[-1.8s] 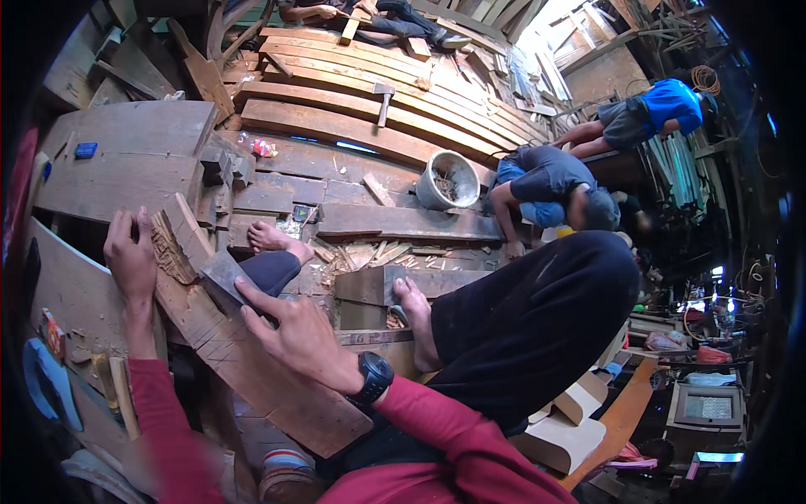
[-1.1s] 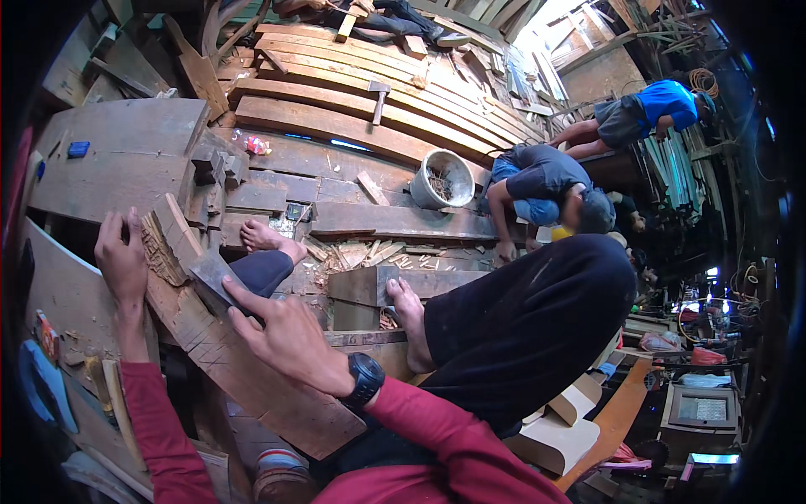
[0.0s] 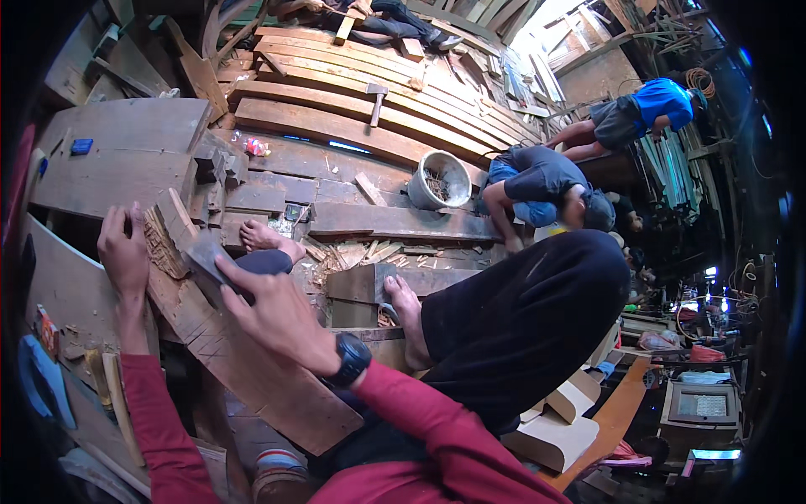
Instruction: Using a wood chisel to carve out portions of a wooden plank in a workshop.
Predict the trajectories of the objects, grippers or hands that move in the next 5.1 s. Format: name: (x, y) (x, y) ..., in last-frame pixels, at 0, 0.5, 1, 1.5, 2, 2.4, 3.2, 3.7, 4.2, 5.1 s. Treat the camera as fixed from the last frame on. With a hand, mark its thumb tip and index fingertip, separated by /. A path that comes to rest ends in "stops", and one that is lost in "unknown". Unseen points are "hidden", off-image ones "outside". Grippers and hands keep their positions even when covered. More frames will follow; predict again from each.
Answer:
flat grey metal blade tool: (208, 257) (210, 256) (213, 271) (209, 250) (218, 271) (217, 269) (207, 252) (213, 270) (206, 258) (216, 272)

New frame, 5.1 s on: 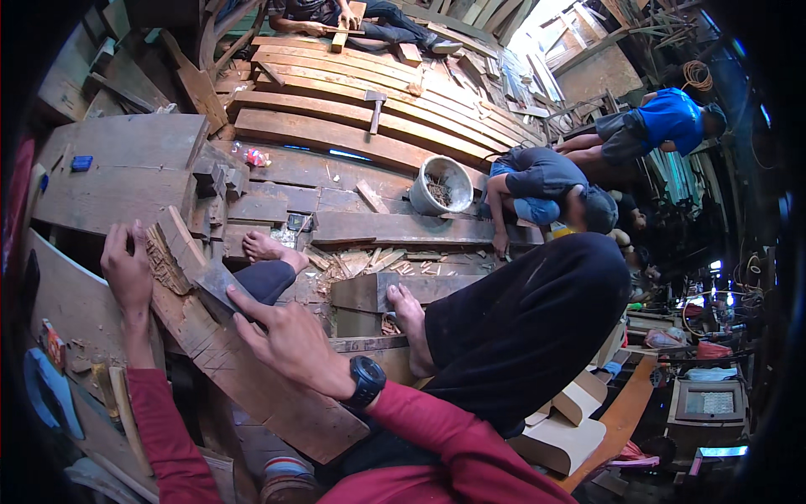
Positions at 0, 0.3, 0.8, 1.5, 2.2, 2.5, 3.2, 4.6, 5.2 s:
flat grey metal blade tool: (220, 285) (212, 275) (211, 276) (217, 275) (235, 283) (239, 288) (232, 276) (217, 265) (223, 260)
left hand: (135, 222)/(129, 237) (136, 220)/(130, 235) (134, 220)/(129, 235) (138, 219)/(132, 234) (145, 219)/(141, 236) (149, 220)/(145, 232) (150, 218)/(145, 233) (140, 223)/(137, 227) (139, 221)/(136, 226)
right hand: (238, 316)/(233, 285) (235, 309)/(230, 278) (235, 304)/(230, 273) (241, 304)/(236, 276) (252, 318)/(244, 287) (259, 318)/(251, 288) (249, 305)/(241, 272) (240, 276)/(258, 287) (242, 276)/(261, 295)

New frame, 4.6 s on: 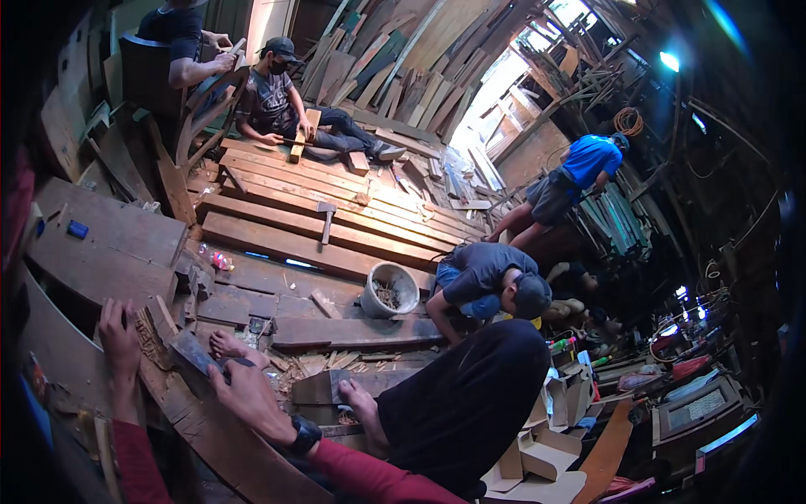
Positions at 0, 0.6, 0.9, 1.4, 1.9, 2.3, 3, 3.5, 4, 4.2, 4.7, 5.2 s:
flat grey metal blade tool: (193, 354) (197, 351) (197, 354) (211, 369) (195, 359) (190, 365) (210, 370) (193, 335) (197, 333) (191, 335) (196, 327) (170, 346)
left hand: (126, 304)/(122, 307) (126, 302)/(121, 306) (125, 303)/(120, 309) (128, 304)/(123, 307) (126, 306)/(121, 307) (127, 308)/(122, 310) (143, 314)/(138, 313) (141, 303)/(138, 309) (143, 303)/(139, 309) (142, 302)/(137, 308) (142, 302)/(138, 308) (116, 312)/(111, 308)
right hand: (213, 366)/(227, 377) (213, 366)/(229, 385) (212, 362)/(227, 387) (221, 374)/(240, 393) (217, 395)/(200, 362) (222, 398)/(198, 360) (241, 392)/(217, 369) (223, 365)/(202, 338) (218, 357)/(202, 335) (217, 359)/(198, 334) (221, 359)/(206, 337) (197, 373)/(178, 340)

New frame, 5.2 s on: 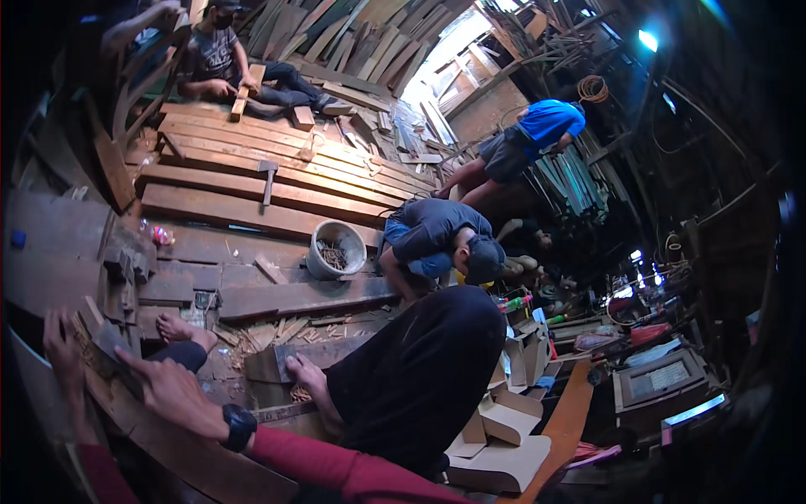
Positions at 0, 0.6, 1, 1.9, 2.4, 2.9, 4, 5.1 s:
flat grey metal blade tool: (112, 344) (128, 323) (137, 343) (122, 326) (112, 315) (123, 344) (121, 314) (115, 340)
left hand: (63, 313)/(59, 309) (75, 312)/(74, 316) (76, 311)/(73, 314) (77, 304)/(74, 316) (75, 302)/(73, 314) (79, 300)/(78, 310) (90, 302)/(87, 310) (59, 308)/(58, 312)
right hand: (143, 369)/(120, 335) (152, 360)/(132, 330) (159, 363)/(140, 342) (154, 360)/(132, 332) (147, 356)/(122, 324) (146, 363)/(121, 335) (167, 361)/(141, 323) (147, 377)/(118, 327)

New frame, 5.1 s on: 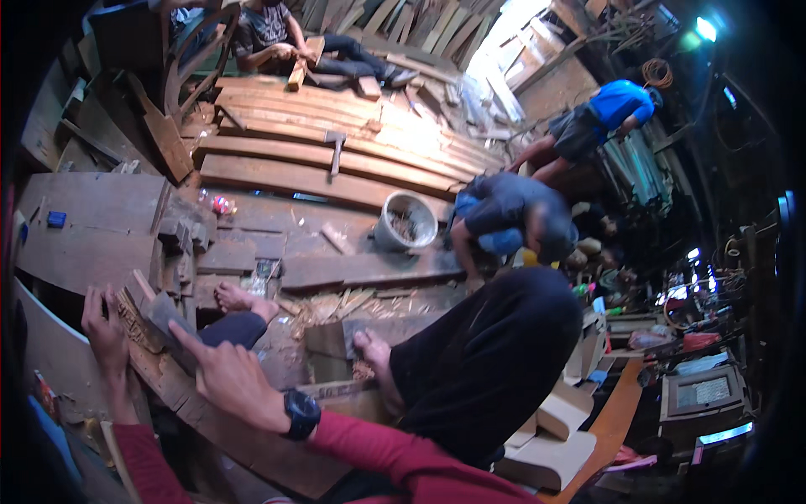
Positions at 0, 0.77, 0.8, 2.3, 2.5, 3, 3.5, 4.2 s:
flat grey metal blade tool: (167, 320) (187, 272) (180, 278) (157, 280) (179, 312) (161, 290) (177, 302) (167, 315)
left hand: (104, 288)/(104, 292) (132, 271)/(130, 278) (130, 274)/(127, 280) (128, 278)/(125, 288) (126, 278)/(123, 288) (120, 286)/(117, 299) (127, 288)/(123, 293) (114, 288)/(110, 287)
right hand: (201, 357)/(171, 306) (221, 321)/(198, 285) (213, 322)/(192, 288) (192, 310)/(167, 282) (201, 330)/(177, 301) (194, 326)/(176, 298) (204, 331)/(187, 305) (195, 344)/(176, 309)

